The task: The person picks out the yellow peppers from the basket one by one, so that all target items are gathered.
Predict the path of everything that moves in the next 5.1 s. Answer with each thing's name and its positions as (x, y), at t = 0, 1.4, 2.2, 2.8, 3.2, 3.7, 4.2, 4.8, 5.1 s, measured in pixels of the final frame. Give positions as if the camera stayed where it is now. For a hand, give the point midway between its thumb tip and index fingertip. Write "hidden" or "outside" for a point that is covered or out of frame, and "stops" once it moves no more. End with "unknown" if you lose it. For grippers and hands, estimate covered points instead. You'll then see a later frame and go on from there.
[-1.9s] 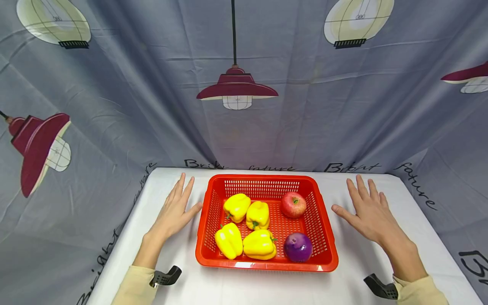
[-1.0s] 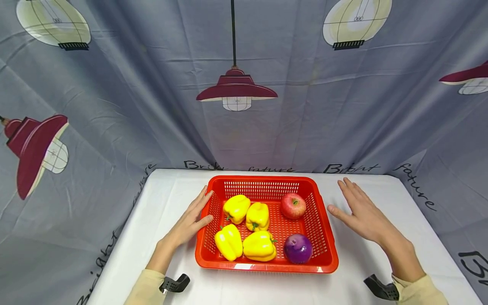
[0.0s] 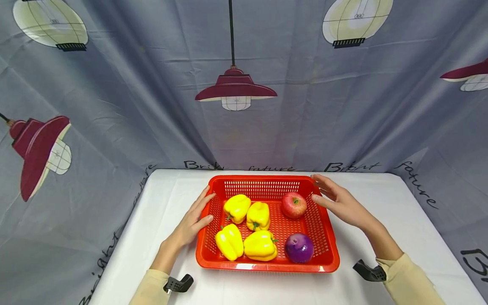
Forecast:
yellow bell pepper: (258, 216) (258, 216) (258, 216) (258, 216) (258, 217) (259, 217) (260, 215) (262, 207) (265, 203)
right hand: (317, 187) (269, 196) (263, 203) (259, 210) (258, 215) (259, 214) (261, 212) (263, 203) (267, 199)

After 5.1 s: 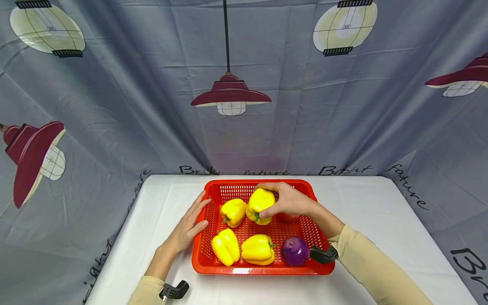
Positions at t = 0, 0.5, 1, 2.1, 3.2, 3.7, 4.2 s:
yellow bell pepper: (261, 207) (266, 204) (277, 201) (327, 201) (346, 221) (340, 225) (339, 225)
right hand: (262, 202) (267, 200) (279, 196) (331, 194) (350, 214) (342, 217) (340, 217)

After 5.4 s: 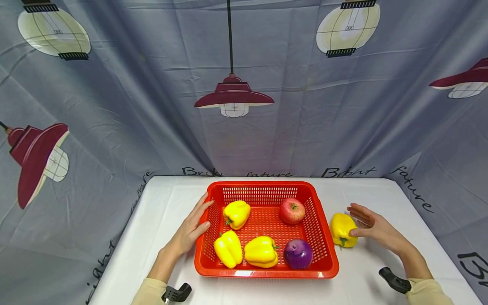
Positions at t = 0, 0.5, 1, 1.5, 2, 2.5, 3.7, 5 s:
right hand: (355, 217) (354, 202) (331, 202) (309, 209) (286, 217) (270, 216) (251, 211) (234, 214)

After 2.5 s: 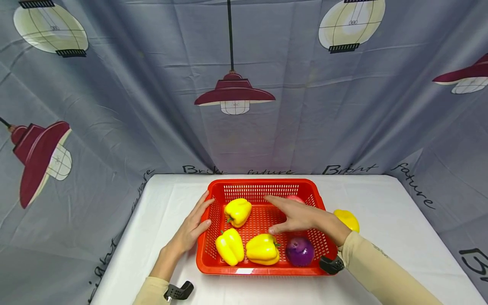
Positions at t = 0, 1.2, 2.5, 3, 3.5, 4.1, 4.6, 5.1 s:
yellow bell pepper: (238, 212) (238, 212) (231, 214) (233, 212) (239, 208) (249, 205) (263, 205) (280, 209)
right hand: (271, 213) (252, 209) (235, 212) (237, 210) (242, 205) (252, 203) (267, 202) (285, 206)

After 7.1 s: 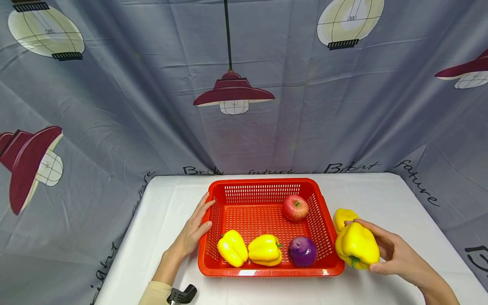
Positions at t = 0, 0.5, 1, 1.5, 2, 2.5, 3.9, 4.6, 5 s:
yellow bell pepper: (357, 246) (374, 261) (364, 272) (358, 269) (356, 268) (355, 268) (358, 272) stops
right hand: (365, 241) (379, 254) (369, 264) (361, 263) (360, 262) (358, 260) (372, 263) (369, 238) (352, 226)

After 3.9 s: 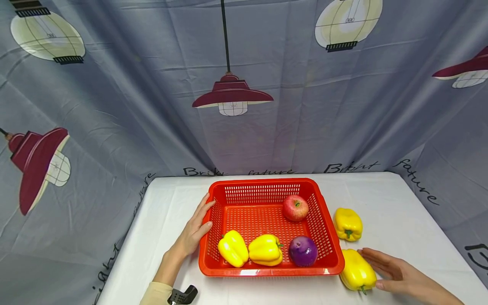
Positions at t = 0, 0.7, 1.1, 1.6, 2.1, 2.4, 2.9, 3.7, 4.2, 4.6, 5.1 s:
right hand: (372, 262) (369, 237) (351, 226) (330, 221) (314, 218) (302, 218) (282, 225) (266, 239) (263, 245) (265, 251) (268, 257)

